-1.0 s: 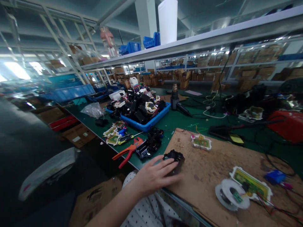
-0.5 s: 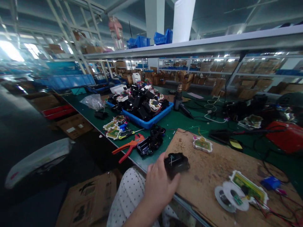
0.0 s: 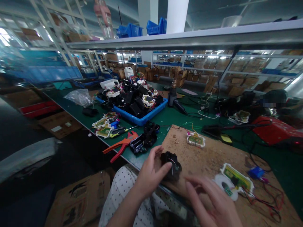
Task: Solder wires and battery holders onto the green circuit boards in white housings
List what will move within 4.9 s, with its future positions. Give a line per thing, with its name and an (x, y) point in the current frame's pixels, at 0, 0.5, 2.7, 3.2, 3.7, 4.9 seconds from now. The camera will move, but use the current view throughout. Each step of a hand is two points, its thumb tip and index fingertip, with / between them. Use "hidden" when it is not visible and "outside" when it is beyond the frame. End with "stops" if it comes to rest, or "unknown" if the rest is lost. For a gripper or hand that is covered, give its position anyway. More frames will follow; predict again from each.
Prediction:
black battery holder with wires: (171, 166) (167, 167) (174, 168) (179, 170) stops
left hand: (168, 163)/(162, 147) (169, 175)/(165, 153) (167, 184)/(164, 175) (169, 186)/(178, 180) (213, 191)/(206, 186) (216, 188)/(218, 195)
right hand: (185, 180)/(181, 176) (176, 166)/(173, 171) unknown

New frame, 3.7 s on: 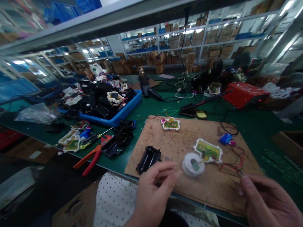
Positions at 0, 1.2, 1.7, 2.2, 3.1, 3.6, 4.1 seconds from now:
black and red soldering iron: (205, 102) (205, 102) (209, 100) (274, 102) (262, 158) (251, 167) (244, 168)
left hand: (177, 173)/(174, 169) (182, 168)/(184, 174) unknown
right hand: (239, 181)/(244, 180) (203, 157)/(202, 159) (197, 100)/(199, 100) (264, 96)/(255, 108) (254, 146)/(257, 154) (238, 156)/(245, 165) (231, 157)/(239, 165)

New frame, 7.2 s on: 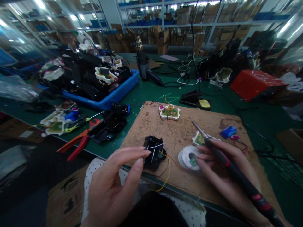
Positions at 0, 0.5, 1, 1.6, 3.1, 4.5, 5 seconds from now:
black and red soldering iron: (225, 163) (225, 159) (224, 159) (225, 158) hidden (250, 173) (256, 174)
left hand: (140, 163)/(147, 155) (134, 185)/(138, 180) (150, 174)/(156, 169) (186, 170)/(191, 171) (187, 166)/(191, 171) stops

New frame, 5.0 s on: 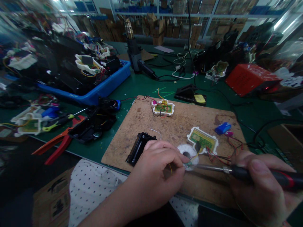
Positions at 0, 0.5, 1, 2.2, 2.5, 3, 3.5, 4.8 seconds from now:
black and red soldering iron: (253, 175) (250, 160) (226, 158) (223, 160) (223, 160) (235, 160) hidden (246, 165)
left hand: (180, 168)/(184, 174) (180, 168)/(186, 173) (173, 170)/(181, 165) (179, 168)/(181, 175) (180, 168)/(183, 172) (179, 173)/(182, 177) stops
right hand: (249, 162)/(246, 174) (243, 162)/(237, 151) (195, 160)/(208, 138) (196, 161)/(207, 141) (196, 162)/(206, 142) (209, 158)/(219, 140) unknown

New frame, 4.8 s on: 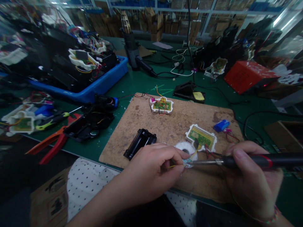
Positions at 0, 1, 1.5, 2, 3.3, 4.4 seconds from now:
black and red soldering iron: (244, 161) (246, 163) (249, 156) (224, 160) (223, 159) (264, 166)
left hand: (179, 169)/(182, 173) (178, 169)/(181, 174) (179, 169)/(181, 173) (168, 172)/(176, 168) (178, 164)/(180, 168) (179, 166)/(181, 170)
right hand: (233, 148)/(230, 158) (235, 150)/(233, 159) (233, 152)/(232, 140) (194, 160)/(205, 137) (194, 161)/(204, 139) (271, 160)/(249, 161)

